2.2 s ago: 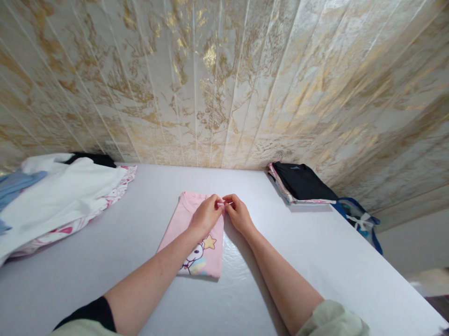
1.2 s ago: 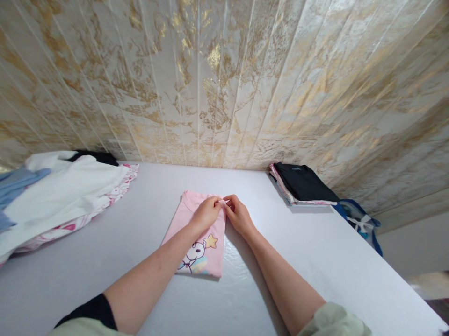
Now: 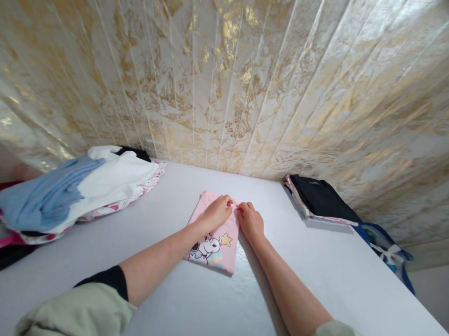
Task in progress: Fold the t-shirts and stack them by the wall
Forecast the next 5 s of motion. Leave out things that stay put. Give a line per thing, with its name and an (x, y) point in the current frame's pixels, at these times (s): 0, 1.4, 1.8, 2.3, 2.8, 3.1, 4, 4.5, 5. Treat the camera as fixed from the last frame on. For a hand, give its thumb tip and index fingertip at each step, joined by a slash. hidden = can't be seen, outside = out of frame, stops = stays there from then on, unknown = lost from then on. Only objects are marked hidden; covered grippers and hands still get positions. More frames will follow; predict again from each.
pink Snoopy t-shirt: (216, 237) (199, 233) (201, 233) (206, 231) (210, 232) (211, 232) (213, 230) (212, 229) (213, 242)
left hand: (226, 206)/(231, 204) (199, 202)/(200, 207) (197, 203)/(198, 204) (196, 203)/(199, 201) (200, 205)/(197, 206) (200, 202)/(197, 204) (204, 195)/(205, 192) (208, 196)/(204, 199) (208, 215)/(206, 212)
right hand: (241, 211)/(238, 212) (201, 194)/(202, 192) (207, 194)/(205, 191) (231, 203)/(226, 196) (236, 206)/(240, 209) (238, 205)/(241, 205) (239, 206)/(241, 204) (234, 209)/(235, 211) (232, 218)/(231, 207)

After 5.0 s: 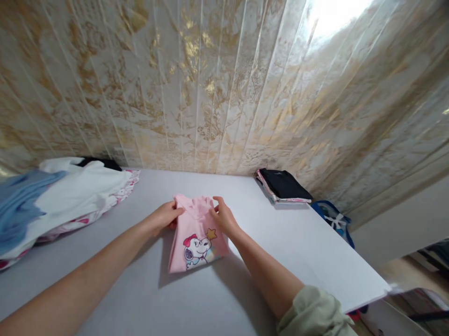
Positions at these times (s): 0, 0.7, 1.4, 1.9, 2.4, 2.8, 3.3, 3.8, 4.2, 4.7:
pink Snoopy t-shirt: (197, 232) (238, 211) (295, 171) (286, 176) (287, 178) stops
left hand: (191, 211)/(189, 210) (208, 195)/(204, 204) (194, 198)/(192, 205) (194, 198)/(191, 205) (194, 198)/(191, 205) (194, 199)/(191, 205) (193, 199)/(191, 205) (192, 200)/(191, 207) (180, 201)/(183, 201) (62, 205)/(50, 191)
right hand: (213, 211)/(211, 202) (242, 206)/(246, 208) (291, 168)/(294, 167) (285, 168)/(287, 173) (300, 184)/(297, 181) (305, 186)/(304, 183) (286, 183)/(286, 182) (254, 190)/(251, 188) (215, 224)/(209, 214) (217, 224)/(211, 216)

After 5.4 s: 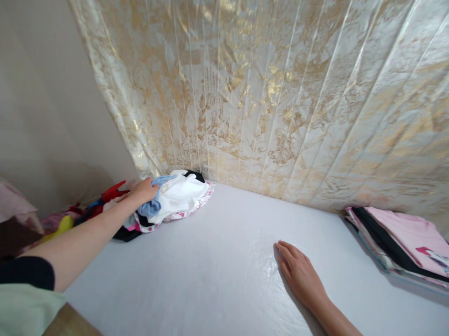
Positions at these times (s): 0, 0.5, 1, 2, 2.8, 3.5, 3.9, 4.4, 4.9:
light blue t-shirt: (152, 196) (210, 185) (243, 232) (259, 259) (255, 272) (256, 278) (279, 219) (267, 225) (269, 233)
left hand: (158, 185)/(156, 186) (221, 175)/(223, 181) (222, 216)/(224, 213) (240, 241)/(240, 240) (238, 268)/(232, 272) (245, 226)/(243, 224) (236, 171)/(236, 167) (216, 209)/(222, 210) (238, 261)/(245, 259)
right hand: (282, 259)/(275, 246) (284, 258)/(276, 246) (297, 260)/(291, 248) (307, 247)/(300, 239) (276, 236)/(276, 240) (306, 273)/(307, 267) (368, 202)/(365, 208) (345, 260)/(334, 256) (305, 310)/(288, 292)

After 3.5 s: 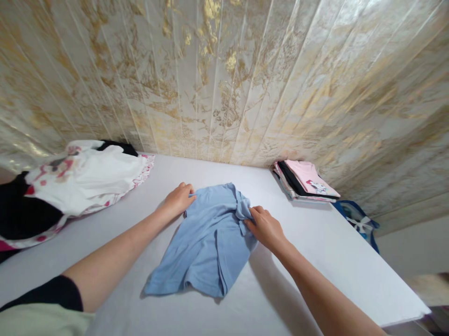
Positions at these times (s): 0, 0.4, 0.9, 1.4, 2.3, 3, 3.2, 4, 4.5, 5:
light blue t-shirt: (208, 239) (225, 183) (215, 191) (216, 198) (215, 211) (215, 211) (215, 211) (215, 213) (224, 231) (216, 237)
left hand: (194, 197)/(192, 195) (173, 137)/(173, 132) (153, 188)/(161, 186) (188, 233)/(195, 228) (202, 222)/(204, 208) (207, 220)/(206, 204) (203, 224)/(203, 207) (168, 226)/(175, 224) (220, 199)/(223, 193) (204, 197)/(201, 192)
right hand: (247, 219)/(247, 215) (288, 156)/(286, 161) (272, 202)/(265, 201) (246, 246)/(234, 239) (231, 230)/(229, 212) (224, 227)/(224, 209) (239, 224)/(239, 208) (259, 246)/(256, 250) (192, 278)/(181, 263) (205, 313)/(197, 279)

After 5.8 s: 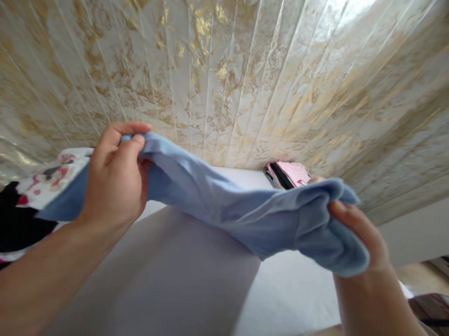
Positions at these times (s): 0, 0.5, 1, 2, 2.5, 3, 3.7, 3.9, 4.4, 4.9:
light blue t-shirt: (224, 205) (204, 206) (210, 198) (204, 236) stops
left hand: (147, 142)/(150, 132) (194, 162)/(194, 156) (196, 211)/(200, 205) (192, 189)/(194, 193) (185, 185)/(194, 180) (190, 180)/(195, 176) (202, 184)/(201, 177) (202, 184)/(200, 177) (201, 184)/(200, 176) (218, 195)/(217, 187)
right hand: (318, 196)/(298, 196) (250, 169)/(250, 168) (234, 223)/(230, 209) (235, 207)/(229, 207) (232, 190)/(225, 183) (234, 187)/(233, 185) (214, 186)/(220, 178) (221, 186)/(227, 179) (222, 189)/(228, 182) (223, 192)/(229, 184)

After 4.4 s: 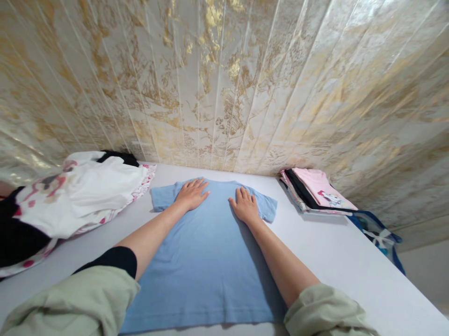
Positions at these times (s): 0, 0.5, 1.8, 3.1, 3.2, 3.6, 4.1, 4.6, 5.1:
left hand: (209, 192)/(208, 183) (226, 206)/(225, 196) (257, 219)/(254, 206) (244, 205)/(246, 208) (240, 202)/(242, 203) (247, 209)/(249, 205) (240, 205)/(247, 199) (242, 198)/(251, 195) (248, 196)/(257, 194)
right hand: (231, 198)/(238, 189) (232, 202)/(239, 192) (272, 208)/(277, 209) (267, 198)/(263, 190) (266, 202)/(261, 198) (264, 210)/(258, 208) (246, 207)/(249, 203) (263, 198)/(262, 201) (257, 197)/(254, 197)

